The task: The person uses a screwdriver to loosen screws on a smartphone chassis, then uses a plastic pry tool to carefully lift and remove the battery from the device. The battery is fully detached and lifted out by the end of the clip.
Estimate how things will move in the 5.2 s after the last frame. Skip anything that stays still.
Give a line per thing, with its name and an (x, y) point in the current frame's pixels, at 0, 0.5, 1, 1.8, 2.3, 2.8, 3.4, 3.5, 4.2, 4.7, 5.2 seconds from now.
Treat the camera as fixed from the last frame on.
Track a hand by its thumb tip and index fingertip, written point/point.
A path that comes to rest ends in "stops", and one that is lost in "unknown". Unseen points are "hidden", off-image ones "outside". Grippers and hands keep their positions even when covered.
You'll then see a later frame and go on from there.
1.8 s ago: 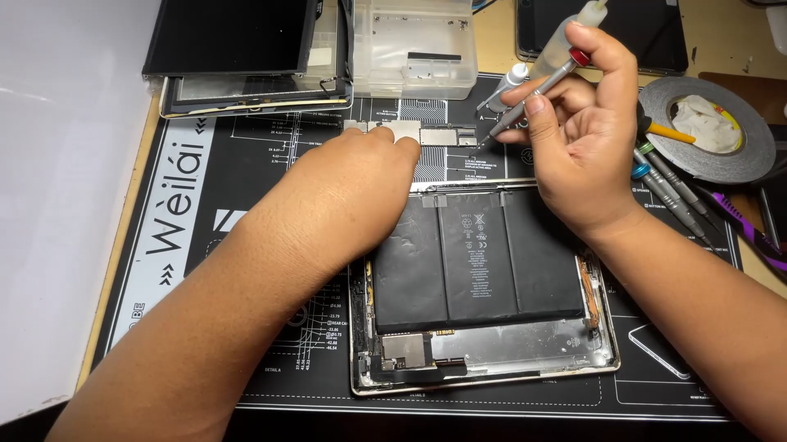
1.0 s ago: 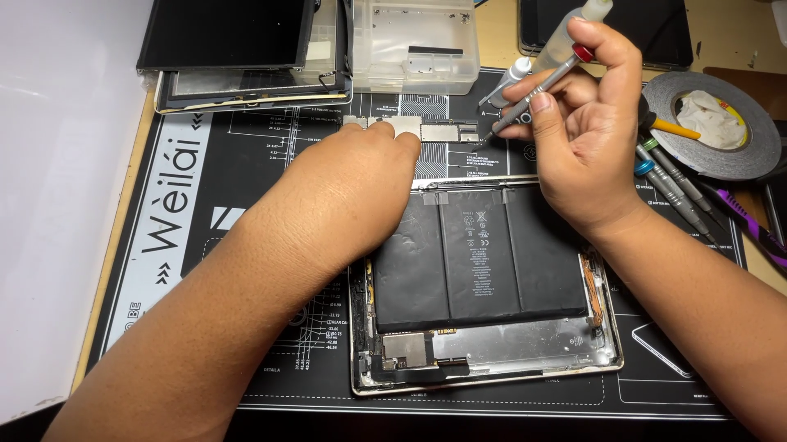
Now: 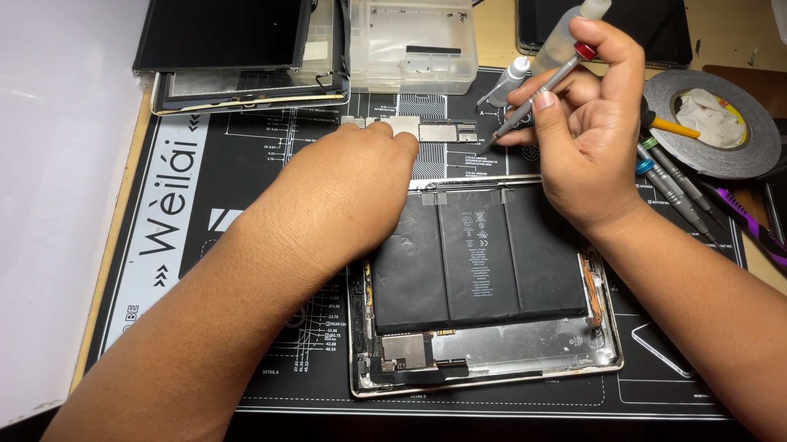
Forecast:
silver screwdriver with red cap: (536, 96) (547, 94) (549, 117) (561, 90) (523, 110) (525, 109) (522, 112) (522, 112) (529, 106) (566, 125) (482, 256)
left hand: (369, 172)/(392, 172) (377, 178)/(395, 168) (470, 156)/(446, 167) (444, 161)/(437, 159) (443, 164)/(436, 167) (444, 163)/(437, 167) (444, 165)/(436, 166) (444, 166)/(438, 167) (440, 159)/(432, 168) (433, 166)/(421, 173) (412, 345)/(449, 167)
right hand: (540, 93)/(579, 32) (549, 91)/(601, 28) (547, 116)/(595, 53) (569, 84)/(643, 13) (516, 114)/(551, 43) (522, 114)/(555, 41) (521, 115)/(551, 42) (522, 115)/(551, 42) (528, 106)/(564, 35) (571, 119)/(628, 48) (496, 266)/(502, 192)

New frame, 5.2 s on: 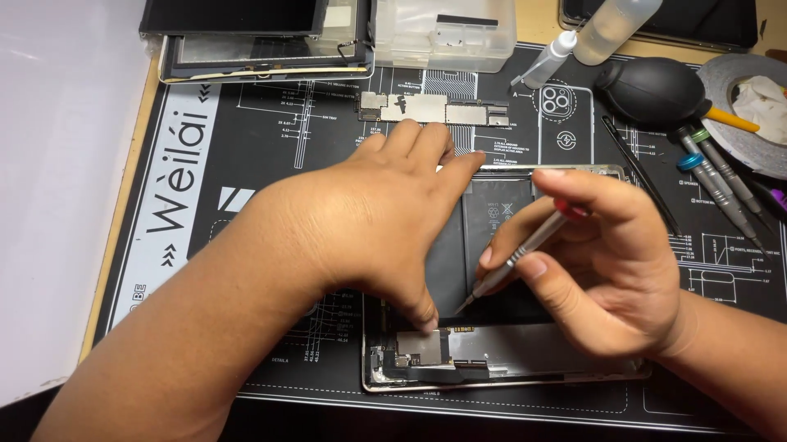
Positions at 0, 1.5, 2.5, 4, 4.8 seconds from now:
silver screwdriver with red cap: (516, 255) (488, 332) (482, 347) (481, 355) (484, 366)
right hand: (531, 266)/(547, 185) (485, 357)/(475, 328) (465, 383)/(471, 332) (465, 398)/(464, 384) (459, 408)/(463, 397)

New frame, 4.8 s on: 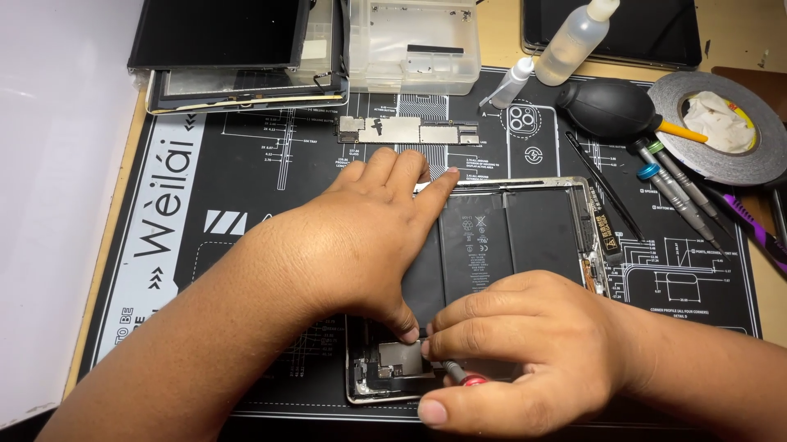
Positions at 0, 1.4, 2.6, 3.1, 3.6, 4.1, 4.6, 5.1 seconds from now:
silver screwdriver with red cap: (454, 370) (551, 117) (603, 104) (625, 106) (625, 136) (607, 126) (606, 125) (603, 121)
left hand: (412, 352)/(453, 166) (413, 349)/(454, 167) (475, 156)/(460, 160) (477, 127)/(473, 134) (488, 122)/(488, 137) (485, 126)/(485, 140) (485, 128)/(483, 142) (493, 150)/(487, 147)
right hand: (433, 411)/(433, 399) (561, 108)/(599, 59) (618, 98)/(689, 47) (632, 101)/(739, 49) (628, 135)/(753, 97) (605, 129)/(719, 82) (612, 126)/(724, 80) (604, 122)/(712, 66)

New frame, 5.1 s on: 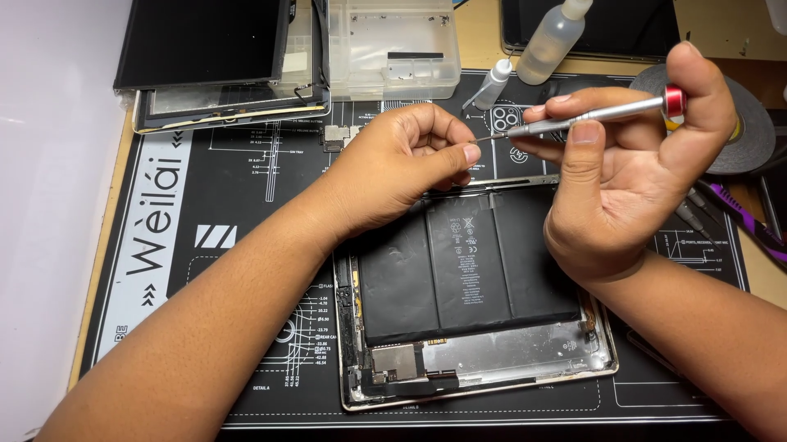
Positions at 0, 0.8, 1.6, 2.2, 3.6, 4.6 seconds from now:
silver screwdriver with red cap: (580, 120) (570, 117) (581, 139) (479, 296) hidden (445, 413)
left hand: (476, 153)/(471, 150) (477, 170)/(468, 166) (465, 226)/(471, 161) (465, 281)/(483, 167) stops
right hand: (582, 121)/(681, 62) (575, 109)/(667, 46) (571, 145)/(658, 78) (488, 311)/(495, 255) (470, 381)/(435, 369) outside/(432, 400)

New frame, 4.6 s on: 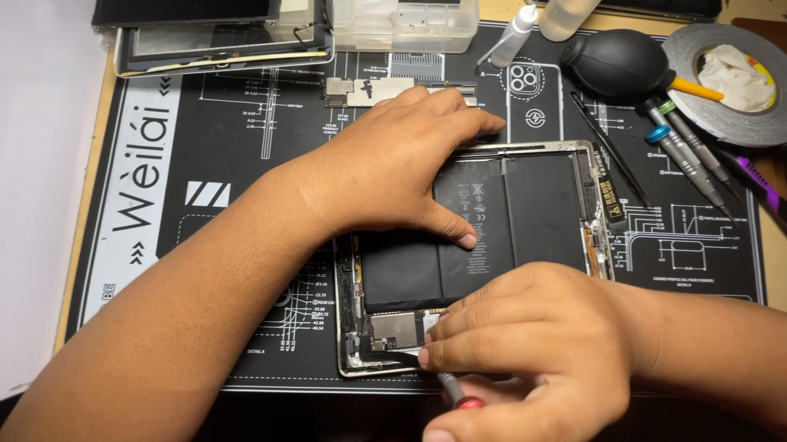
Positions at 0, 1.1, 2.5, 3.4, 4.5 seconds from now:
silver screwdriver with red cap: (449, 382) (458, 375) (457, 392) hidden (491, 388)
open tablet chassis with black battery: (475, 257) (475, 257) (475, 257) (468, 253) (455, 246)
left hand: (469, 253)/(500, 128) (470, 248)/(504, 128) (458, 150)/(486, 147) (440, 141)/(458, 137) (416, 128)/(444, 157)
right hand: (432, 427)/(436, 368) (419, 412)/(433, 427) (427, 405)/(417, 437) (464, 435)/(484, 408) (469, 326)/(513, 345)

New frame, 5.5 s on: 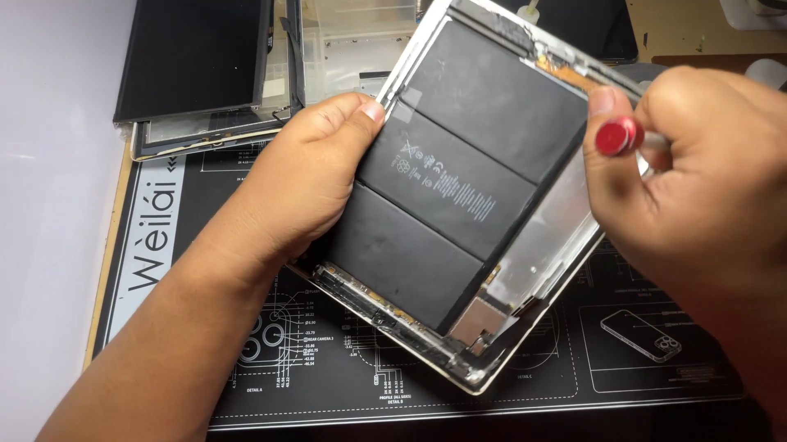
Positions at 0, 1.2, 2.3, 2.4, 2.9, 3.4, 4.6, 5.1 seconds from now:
silver screwdriver with red cap: (647, 141) (673, 16) (536, 113) (532, 115) (551, 115) (548, 126) (486, 151) (508, 136)
open tablet chassis with black battery: (465, 196) (511, 189) (494, 274) (489, 274) (475, 259) (466, 262) (434, 287) (425, 289)
left hand: (379, 104)/(393, 146) (405, 122)/(442, 178) (415, 120)/(426, 180) (412, 121)/(430, 175) (397, 114)/(420, 167) (379, 136)/(356, 186) (405, 180)/(397, 185) (372, 186)/(381, 191)
right hand: (609, 92)/(683, 189) (593, 40)/(659, 58) (485, 148)/(542, 143) (482, 150)/(538, 143) (503, 157)/(561, 141) (500, 170)/(560, 150) (441, 190)/(502, 168) (507, 128)/(521, 164)

